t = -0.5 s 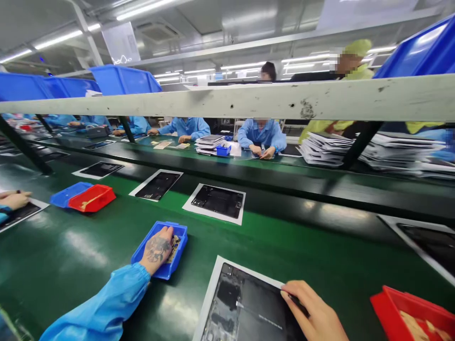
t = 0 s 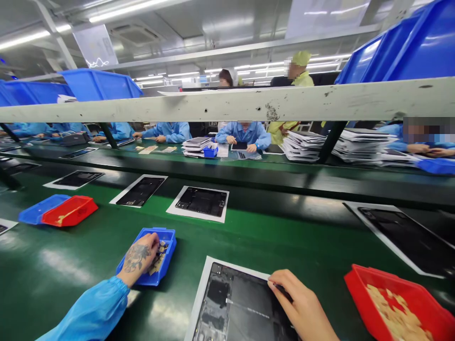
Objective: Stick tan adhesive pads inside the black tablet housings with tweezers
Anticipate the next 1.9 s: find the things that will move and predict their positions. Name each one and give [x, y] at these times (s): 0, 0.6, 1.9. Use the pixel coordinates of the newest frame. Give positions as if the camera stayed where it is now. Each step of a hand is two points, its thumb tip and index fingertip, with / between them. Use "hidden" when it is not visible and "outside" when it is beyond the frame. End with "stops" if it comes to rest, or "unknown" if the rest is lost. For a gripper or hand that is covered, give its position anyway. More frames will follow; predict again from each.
black tweezers: [284, 293] [286, 291] outside
left hand: [155, 242]/[157, 246] [149, 231]/[147, 235] outside/[441, 333]
right hand: [272, 286]/[269, 288] [275, 284]/[271, 287] outside

